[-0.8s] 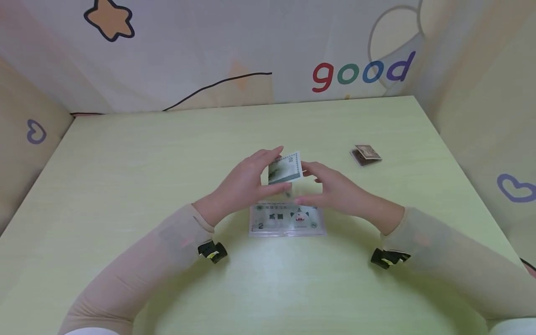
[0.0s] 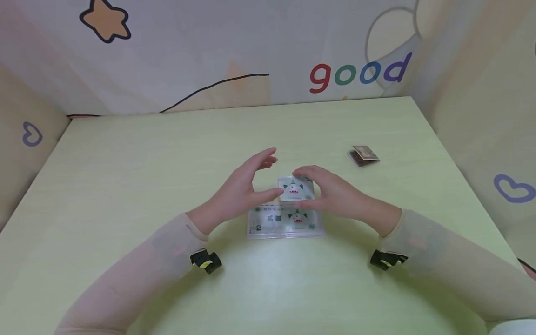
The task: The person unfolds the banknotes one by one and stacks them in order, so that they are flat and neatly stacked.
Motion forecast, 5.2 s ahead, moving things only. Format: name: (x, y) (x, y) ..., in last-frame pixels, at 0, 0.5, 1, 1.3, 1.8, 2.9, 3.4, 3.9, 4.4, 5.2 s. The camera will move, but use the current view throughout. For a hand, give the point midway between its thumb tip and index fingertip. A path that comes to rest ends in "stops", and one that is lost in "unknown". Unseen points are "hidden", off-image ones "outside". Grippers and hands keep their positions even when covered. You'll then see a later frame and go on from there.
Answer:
green play banknote: (292, 188) (284, 183) (286, 189) (286, 196) (285, 214) (284, 218) stops
left hand: (282, 170) (270, 177) (270, 189) (271, 199) (271, 213) (268, 218) (269, 236) (263, 238) (264, 237) (260, 232)
right hand: (295, 189) (300, 185) (300, 186) (300, 195) (301, 210) (305, 231) (308, 232) (309, 233) (312, 231) (345, 170)

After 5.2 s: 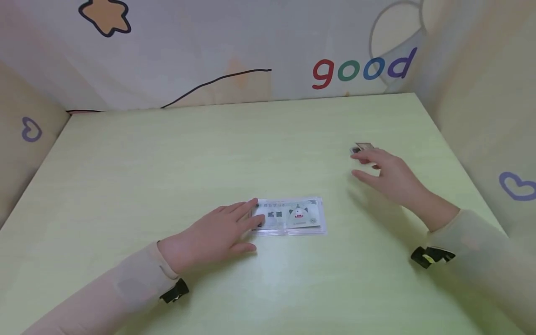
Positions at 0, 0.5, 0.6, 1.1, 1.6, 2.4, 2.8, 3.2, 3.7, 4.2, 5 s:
brown play banknote: (362, 149) (366, 152) (366, 152) (366, 152) (366, 151) (333, 166) (310, 190) (301, 199) (295, 184) (293, 182) (291, 187)
left hand: (263, 229) (263, 226) (262, 226) (261, 225) (263, 220) (274, 190) (290, 174) (292, 179) (281, 171) (276, 170) (276, 175)
right hand: (349, 168) (362, 155) (361, 154) (358, 152) (366, 150) (342, 151) (315, 169) (301, 177) (299, 193) stops

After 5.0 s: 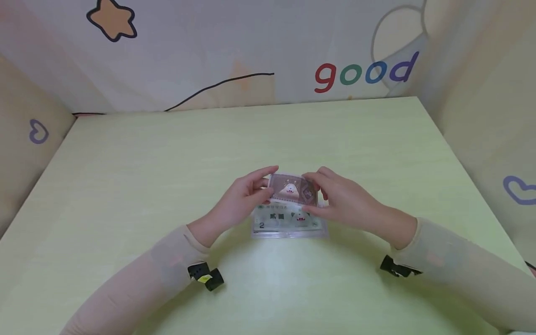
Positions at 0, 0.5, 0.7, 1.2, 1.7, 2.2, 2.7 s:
brown play banknote: (294, 190) (295, 196) (292, 202) (290, 211) (287, 217) stops
left hand: (278, 178) (283, 194) (280, 201) (277, 209) (275, 217) (272, 232) (267, 231)
right hand: (304, 194) (304, 198) (302, 202) (303, 211) (308, 227) stops

